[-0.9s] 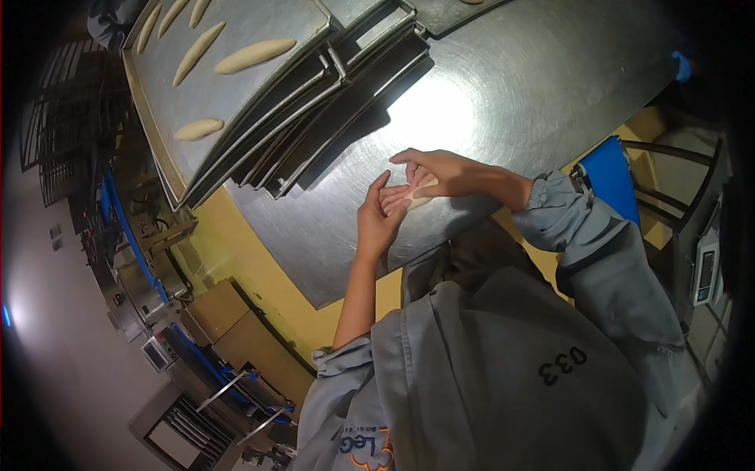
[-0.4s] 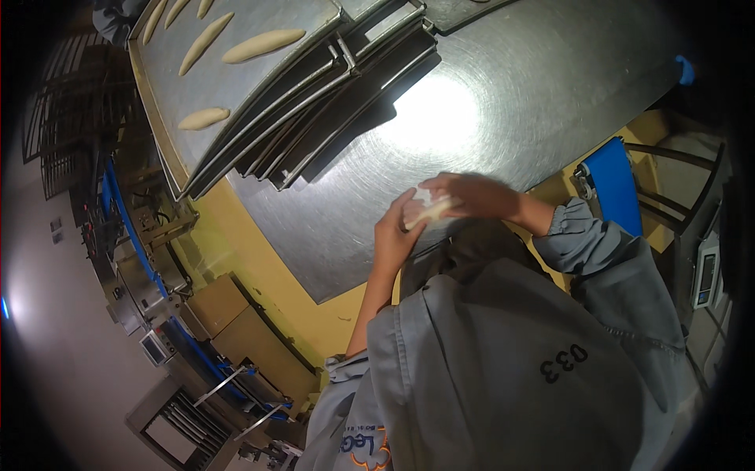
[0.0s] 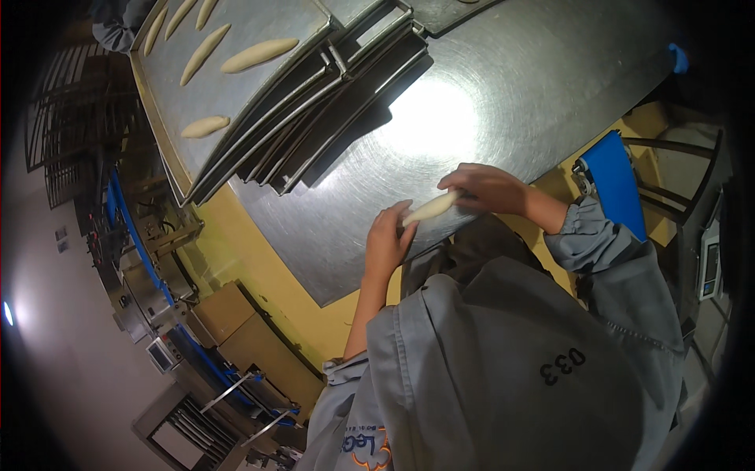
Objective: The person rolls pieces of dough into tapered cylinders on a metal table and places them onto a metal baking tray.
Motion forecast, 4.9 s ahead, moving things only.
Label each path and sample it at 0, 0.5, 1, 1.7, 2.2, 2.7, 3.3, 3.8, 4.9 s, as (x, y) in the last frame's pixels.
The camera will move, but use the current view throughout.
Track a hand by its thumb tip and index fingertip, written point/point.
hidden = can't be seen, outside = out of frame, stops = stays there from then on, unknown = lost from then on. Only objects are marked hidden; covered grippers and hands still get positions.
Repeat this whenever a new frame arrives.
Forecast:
tapered dough roll: (431, 208) (429, 193) (431, 192) (427, 195) (437, 207) (435, 203) (409, 206) (378, 201) (410, 184)
left hand: (416, 225)/(407, 205) (406, 217)/(400, 209) (400, 225)/(395, 218) (407, 192)/(402, 180) (437, 217)/(419, 203) (414, 207)/(402, 194) (390, 213)/(393, 207) (378, 212)/(367, 196) (391, 208)/(385, 200)
right hand: (459, 204)/(443, 185) (459, 181)/(451, 172) (468, 173)/(459, 163) (426, 180)/(407, 168) (451, 214)/(422, 194) (453, 184)/(426, 158) (421, 212)/(418, 207) (388, 207)/(385, 197) (440, 179)/(430, 169)

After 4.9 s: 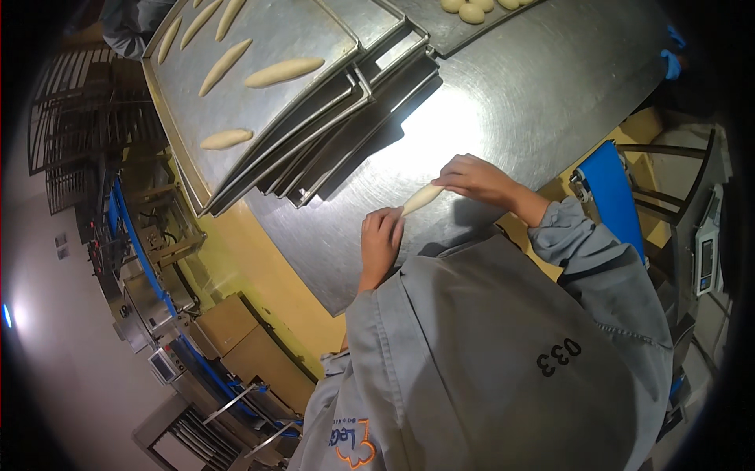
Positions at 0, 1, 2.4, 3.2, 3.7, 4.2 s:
tapered dough roll: (421, 198) (421, 199) (426, 216) (433, 217) stops
left hand: (403, 220)/(398, 213) (402, 201)/(393, 181) (426, 236)/(417, 208) (422, 236)/(410, 213) (419, 237)/(411, 224) (429, 234)/(413, 216)
right hand: (450, 192)/(440, 183) (425, 180)/(403, 149) (447, 231)/(422, 205) (456, 219)/(429, 195) (460, 210)/(444, 197) (456, 211)/(435, 192)

